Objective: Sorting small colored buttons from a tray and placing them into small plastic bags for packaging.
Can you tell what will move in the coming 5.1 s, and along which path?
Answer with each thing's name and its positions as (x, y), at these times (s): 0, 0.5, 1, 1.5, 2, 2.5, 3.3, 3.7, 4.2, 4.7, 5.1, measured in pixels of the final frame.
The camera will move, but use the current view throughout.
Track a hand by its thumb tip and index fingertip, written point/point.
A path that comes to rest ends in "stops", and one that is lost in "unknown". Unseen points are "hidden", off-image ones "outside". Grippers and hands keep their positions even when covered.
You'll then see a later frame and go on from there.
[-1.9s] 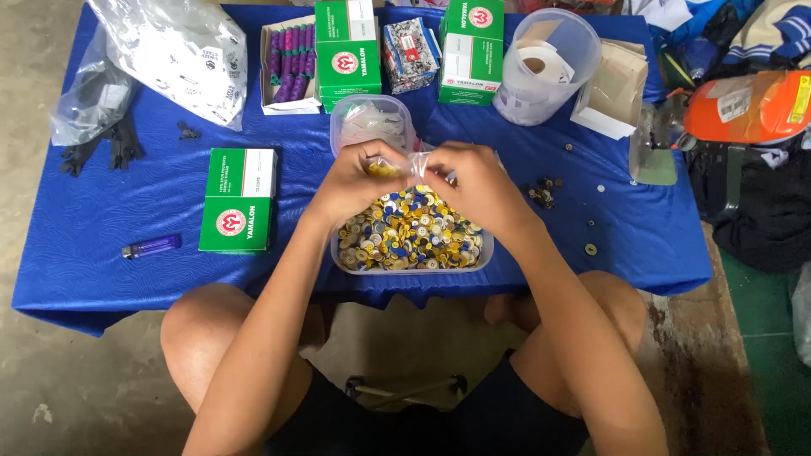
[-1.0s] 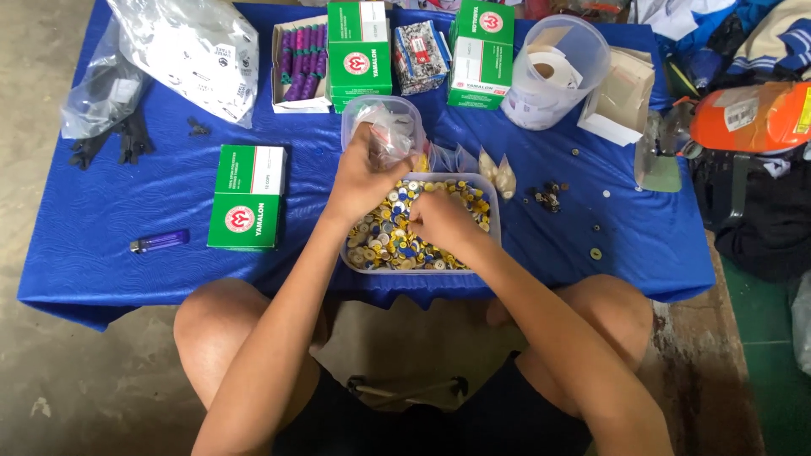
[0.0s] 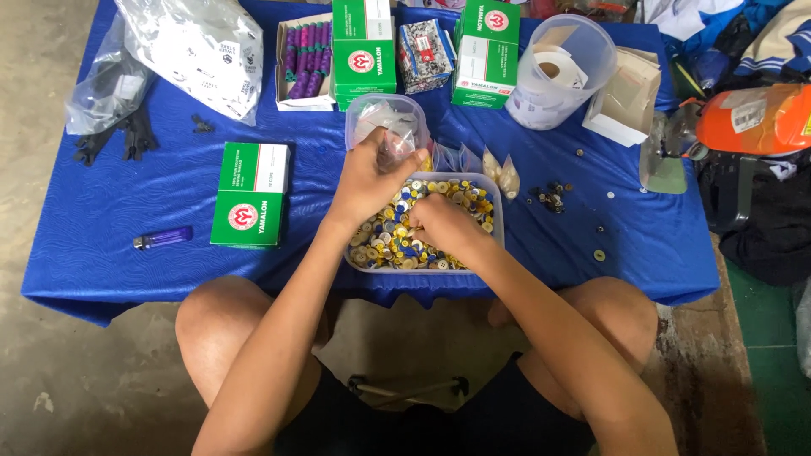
small clear plastic bag: (398, 144) (405, 173) (401, 161) (398, 162) (399, 157) (400, 159) (399, 178) (415, 202) (414, 192) (407, 203) (405, 194)
left hand: (424, 157)/(403, 160) (419, 196)/(405, 183) (419, 180)/(407, 158) (410, 181)/(400, 158) (413, 177)/(407, 156) (420, 179)/(415, 159) (389, 199)/(393, 179) (409, 221)/(407, 207) (412, 199)/(411, 192) (401, 213)/(396, 199) (407, 208)/(411, 196)
right hand: (415, 237)/(413, 224) (420, 207)/(413, 199) (426, 197)/(420, 180) (430, 190)/(428, 174) (430, 188)/(425, 172) (427, 186)/(425, 175) (417, 211)/(411, 211) (426, 223)/(426, 217) (420, 216)/(420, 212) (421, 215)/(419, 209) (420, 207)/(419, 204)

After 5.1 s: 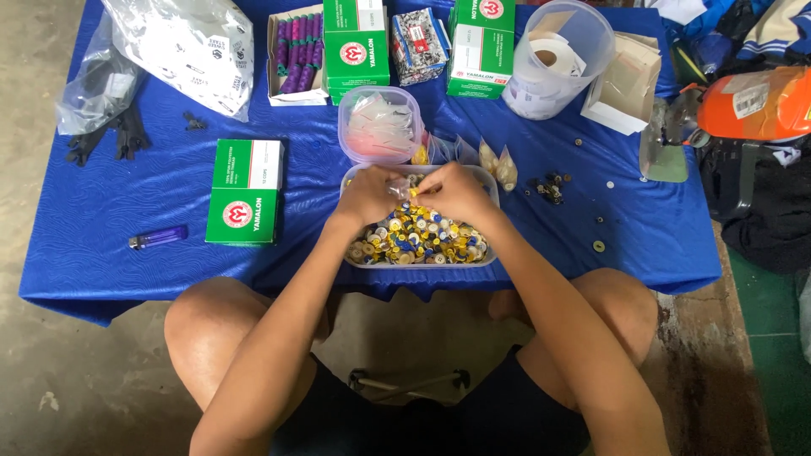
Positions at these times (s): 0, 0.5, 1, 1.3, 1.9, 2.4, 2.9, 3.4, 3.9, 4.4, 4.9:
small clear plastic bag: (399, 187) (393, 170) (393, 168) (391, 166) (393, 161) (408, 213) (398, 204) (413, 208) (404, 183) (394, 162) (392, 160)
bunch of yellow buttons: (413, 193) (410, 177) (419, 182) (413, 187) (427, 172) hidden hidden hidden hidden (417, 167) (420, 169)
left hand: (402, 201)/(405, 189) (413, 179)/(408, 177) (410, 176)/(411, 172) (397, 179)/(398, 175) (395, 175)/(410, 157) (401, 217)/(406, 211) (389, 203)/(392, 198) (401, 213)/(402, 209) (417, 198)/(418, 188) (420, 174)/(421, 164) (415, 169)/(419, 159)
right hand: (414, 201)/(414, 197) (417, 183)/(412, 177) (415, 178)/(408, 174) (415, 196)/(410, 190) (428, 156)/(412, 165) (423, 210)/(417, 202) (425, 213)/(420, 214) (424, 209)/(418, 208) (425, 197)/(418, 192) (421, 177)/(415, 169) (417, 165)/(411, 169)

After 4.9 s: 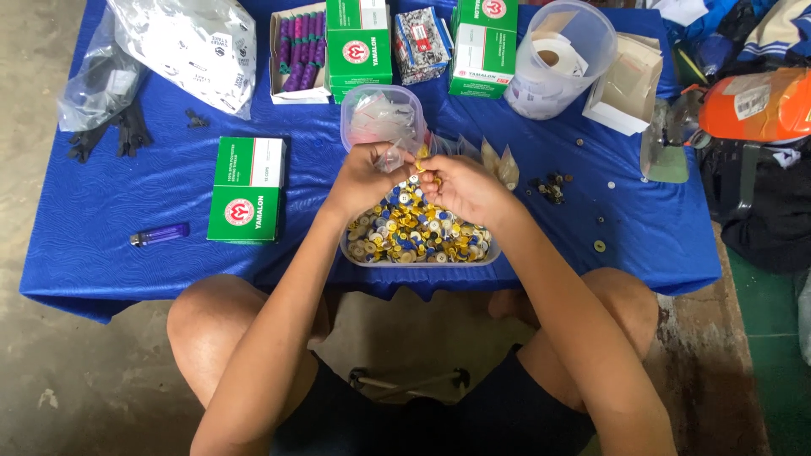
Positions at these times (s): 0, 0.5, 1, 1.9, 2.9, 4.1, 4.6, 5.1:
small clear plastic bag: (394, 158) (403, 163) (409, 208) (405, 188) (398, 164) (390, 168) (414, 214) (404, 205)
bunch of yellow buttons: (422, 167) hidden hidden hidden (426, 185) (462, 160) hidden hidden
left hand: (417, 168)/(421, 157) (442, 174)/(443, 158) (401, 218)/(411, 211) (392, 196)/(403, 187) (408, 167)/(422, 161) (388, 184)/(395, 169) (406, 221)/(405, 202) (395, 212)/(396, 204)
right hand: (420, 163)/(413, 167) (442, 157)/(442, 166) (449, 158)/(441, 163) (439, 219)/(432, 214) (419, 166)/(409, 175) (453, 149)/(432, 148) (442, 184)/(450, 202) (439, 211)/(437, 204)

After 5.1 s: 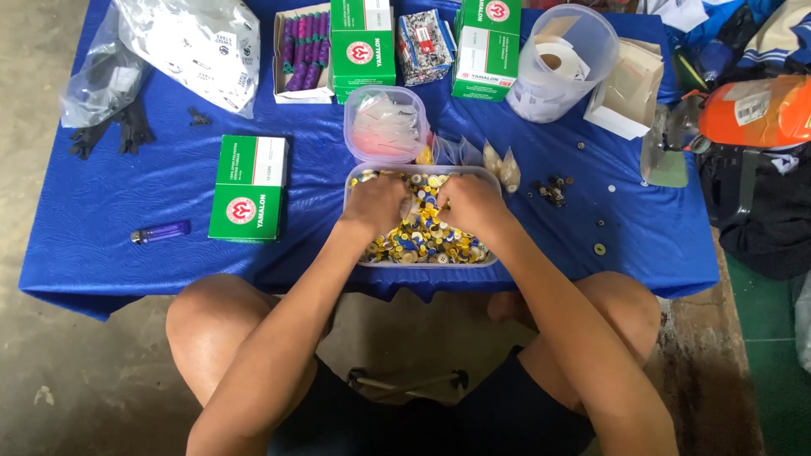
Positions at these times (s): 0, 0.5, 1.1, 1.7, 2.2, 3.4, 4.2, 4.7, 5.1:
small clear plastic bag: (407, 206) (416, 215) (417, 213) (409, 172) (404, 168) (400, 168) (402, 161) (396, 168) (394, 156)
bunch of yellow buttons: hidden hidden hidden (427, 180) hidden (434, 179) (447, 167) (439, 182) (459, 169)
left hand: (397, 213)/(398, 205) (407, 221)/(407, 211) (407, 216)/(414, 209) (419, 187)/(421, 184) (419, 183)/(416, 181) (412, 172)/(427, 165) (420, 161)/(421, 159) (415, 179)/(402, 168) (418, 140)/(419, 161)
right hand: (441, 213)/(440, 206) (438, 220)/(442, 214) (433, 215)/(441, 213) (433, 183)/(429, 183) (436, 175)/(429, 177) (434, 160)/(418, 167) (443, 161)/(425, 152) (431, 190)/(420, 182) (442, 181)/(434, 175)

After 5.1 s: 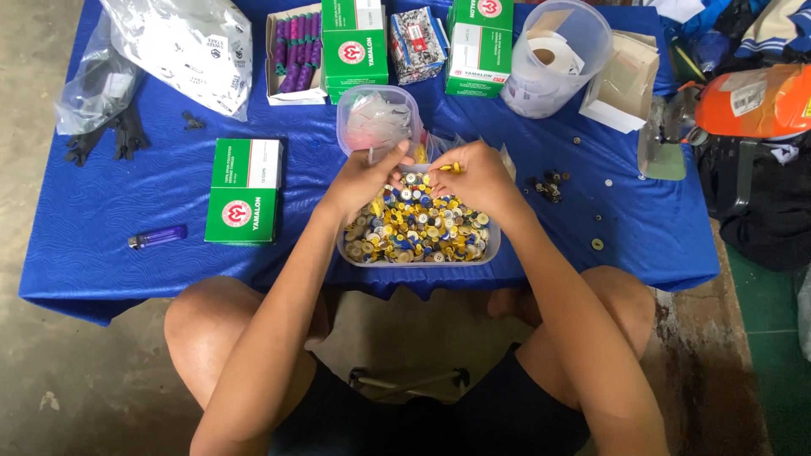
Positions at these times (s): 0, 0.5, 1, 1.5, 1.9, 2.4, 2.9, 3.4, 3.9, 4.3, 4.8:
small clear plastic bag: (384, 156) (408, 179) (410, 183) (411, 180) (412, 179) (414, 179) (410, 154) (387, 137) (398, 186) (394, 189) (389, 192)
bunch of yellow buttons: (450, 167) (446, 160) (427, 172) (426, 174) (425, 180) hidden hidden hidden hidden hidden hidden
left hand: (407, 139)/(410, 160) (431, 192)/(419, 172) (436, 198)/(421, 176) (435, 194)/(422, 180) (433, 190)/(426, 177) (431, 198)/(428, 178) (426, 159)/(423, 138) (405, 137)/(393, 111) (402, 191)/(399, 189) (399, 204)/(398, 203) (391, 205)/(387, 183)
right hand: (432, 179)/(425, 173) (455, 160)/(432, 152) (431, 177)/(416, 153) (434, 169)/(417, 152) (430, 165)/(421, 153) (430, 170)/(422, 164) (433, 178)/(430, 163) (401, 198)/(407, 201) (461, 211)/(465, 200) (437, 213)/(445, 225) (414, 208)/(414, 200)

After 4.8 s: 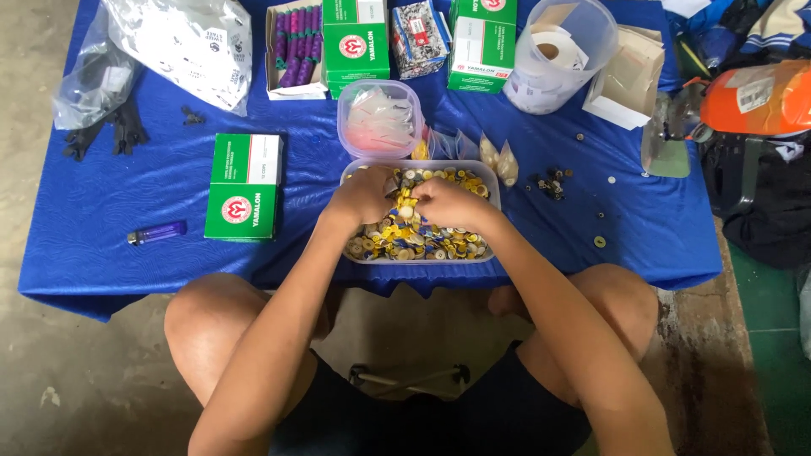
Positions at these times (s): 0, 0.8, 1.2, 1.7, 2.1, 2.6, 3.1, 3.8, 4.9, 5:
small clear plastic bag: (392, 189) (394, 189) (395, 190) (397, 189) (393, 189) (398, 197) (396, 193) (396, 172) stops
bunch of yellow buttons: hidden hidden hidden (407, 192) (410, 194) (409, 199) (408, 203) (417, 179) (442, 176) (441, 178)
left hand: (394, 202)/(390, 180) (396, 195)/(402, 188) (399, 191)/(407, 190) (397, 196)/(404, 190) (385, 197)/(394, 189) (394, 209)/(392, 192) (397, 206)/(395, 194) (412, 184)/(414, 177) (427, 175)/(429, 159) (425, 182)/(433, 162)
right hand: (417, 205)/(417, 197) (409, 203)/(411, 194) (411, 203)/(411, 193) (410, 198)/(407, 183) (414, 198)/(414, 193) (414, 217)/(410, 211) (410, 208)/(405, 203) (425, 181)/(413, 170) (414, 162)/(402, 155) (409, 171)/(400, 162)

